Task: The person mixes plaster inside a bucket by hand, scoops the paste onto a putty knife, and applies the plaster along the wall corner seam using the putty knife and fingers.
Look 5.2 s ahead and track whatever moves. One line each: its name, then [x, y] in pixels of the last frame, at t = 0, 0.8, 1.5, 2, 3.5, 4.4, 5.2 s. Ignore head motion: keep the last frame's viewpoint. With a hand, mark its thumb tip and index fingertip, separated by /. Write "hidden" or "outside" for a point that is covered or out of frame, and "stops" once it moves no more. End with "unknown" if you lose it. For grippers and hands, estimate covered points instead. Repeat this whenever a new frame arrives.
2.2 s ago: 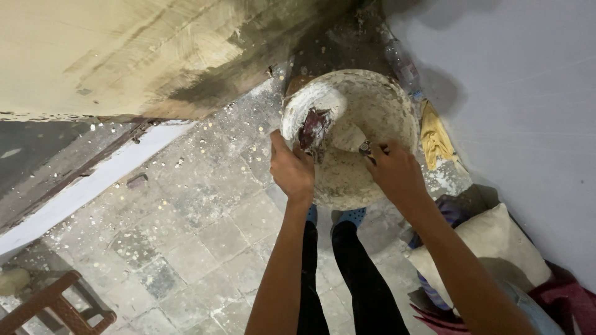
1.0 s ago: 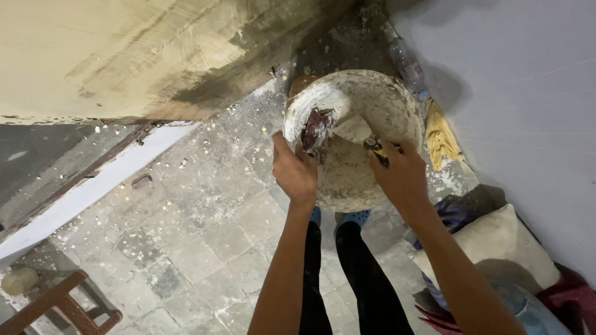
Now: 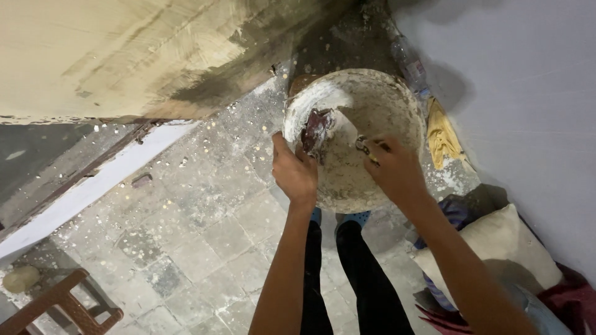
plaster-crusted white bucket: [354, 140] [361, 136] [357, 134] [350, 132] [372, 82] stops
plaster-covered maroon scraper: [317, 131] [318, 137] [341, 116] [418, 116] hidden hidden outside
right hand: [365, 161]/[368, 145] [336, 140]/[330, 136] [365, 117]/[361, 99] [440, 132]/[436, 117] unknown

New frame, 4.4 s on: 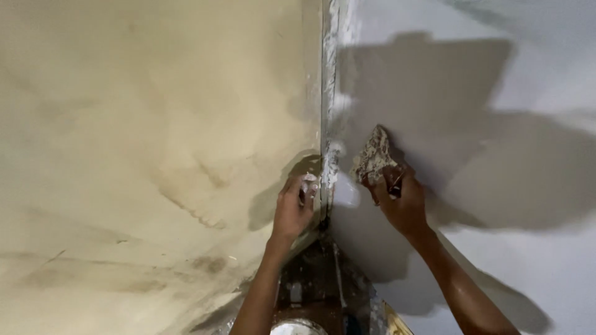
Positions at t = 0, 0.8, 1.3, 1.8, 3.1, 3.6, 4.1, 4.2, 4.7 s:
plaster-covered maroon scraper: [378, 162] [346, 149] [346, 151] stops
left hand: [311, 189]/[308, 175] [340, 167]/[335, 156] [344, 161]/[343, 159] [330, 159]/[334, 157] [334, 149]/[341, 156] [332, 144]/[341, 149] [329, 151]/[333, 151] [332, 148]/[336, 152] [331, 141]/[341, 144]
right hand: [380, 180]/[387, 173] [345, 168]/[352, 160] stops

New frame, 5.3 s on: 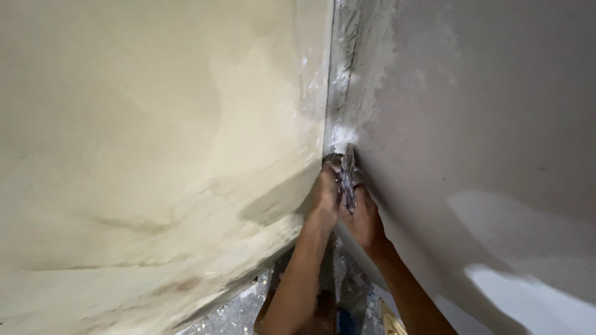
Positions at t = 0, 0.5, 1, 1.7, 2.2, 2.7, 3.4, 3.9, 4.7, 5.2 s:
plaster-covered maroon scraper: [348, 177] [350, 176] [350, 176] [351, 180] [349, 183] [348, 186] [344, 188] [349, 182] [343, 186] [341, 186]
left hand: [331, 164]/[348, 164] [331, 161]/[338, 164] [331, 176]/[341, 171] [327, 165]/[335, 167] [322, 165]/[334, 161] [316, 166]/[331, 161] [323, 179]/[321, 181] [324, 189]/[331, 184] [329, 184]/[323, 176] [327, 188]/[321, 176]
right hand: [343, 198]/[350, 189] [341, 202]/[350, 190] [342, 198]/[353, 184] [349, 202]/[356, 184] [347, 207]/[352, 188] [354, 207]/[353, 199] [349, 202]/[351, 191] [354, 197]/[358, 188] [341, 203]/[344, 191] [338, 201]/[341, 192]

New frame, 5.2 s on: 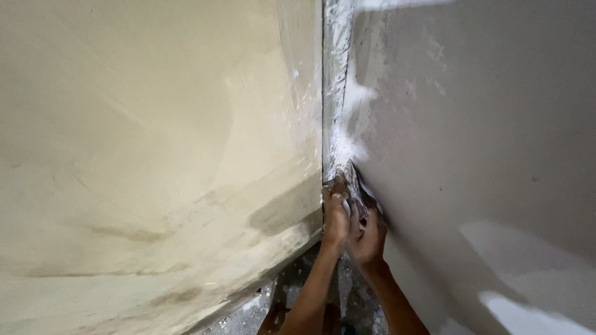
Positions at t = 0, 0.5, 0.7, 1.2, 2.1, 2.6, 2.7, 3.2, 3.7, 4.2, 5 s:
plaster-covered maroon scraper: [359, 194] [358, 190] [359, 189] [358, 189] [357, 187] [361, 189] [360, 188] [371, 192] [360, 219] [361, 222] [356, 239]
left hand: [342, 193]/[337, 179] [345, 192]/[340, 179] [344, 188]/[344, 176] [339, 191]/[334, 180] [334, 190]/[323, 183] [349, 191]/[345, 175] [351, 192]/[348, 175] [340, 200]/[323, 181] [322, 233]/[333, 208] [310, 258]/[312, 221] [278, 317]/[281, 262]
right hand: [353, 208]/[358, 199] [353, 211]/[360, 201] [359, 208]/[365, 197] [358, 206]/[363, 199] [348, 213]/[361, 194] [362, 208]/[356, 198] [346, 217]/[366, 199] [370, 213]/[380, 208] [358, 238]/[374, 230] [363, 238]/[370, 230] [381, 248]/[374, 239]

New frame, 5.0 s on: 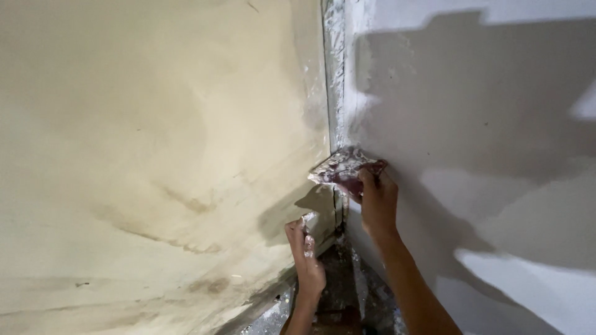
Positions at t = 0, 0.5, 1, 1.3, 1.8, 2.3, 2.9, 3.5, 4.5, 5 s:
plaster-covered maroon scraper: [347, 173] [390, 257] [392, 334] outside outside outside outside outside outside outside
left hand: [307, 246]/[301, 219] [328, 278]/[329, 258] [321, 333]/[321, 311] outside outside outside outside outside outside outside
right hand: [363, 173]/[358, 172] [409, 266]/[404, 260] outside outside outside outside outside outside outside outside

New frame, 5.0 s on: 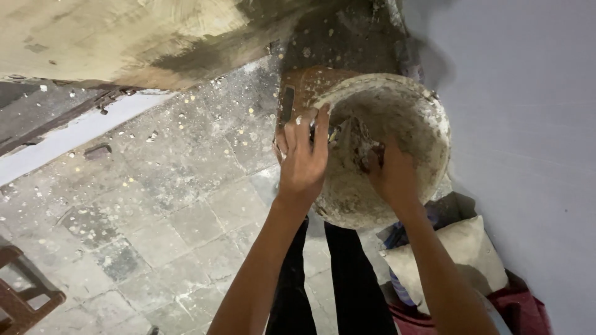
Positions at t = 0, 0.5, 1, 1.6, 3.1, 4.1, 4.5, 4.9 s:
putty knife with black and yellow handle: [333, 133] [335, 132] [331, 133] [339, 119] hidden hidden hidden hidden
plaster-covered maroon scraper: [361, 146] [372, 149] [362, 152] [438, 138] outside outside hidden hidden
left hand: [303, 145]/[321, 108] [304, 148]/[322, 110] [317, 140]/[317, 110] [327, 106]/[308, 75] unknown
right hand: [371, 154]/[384, 124] [378, 155]/[395, 141] [376, 157]/[392, 146] [463, 150]/[465, 146] outside unknown

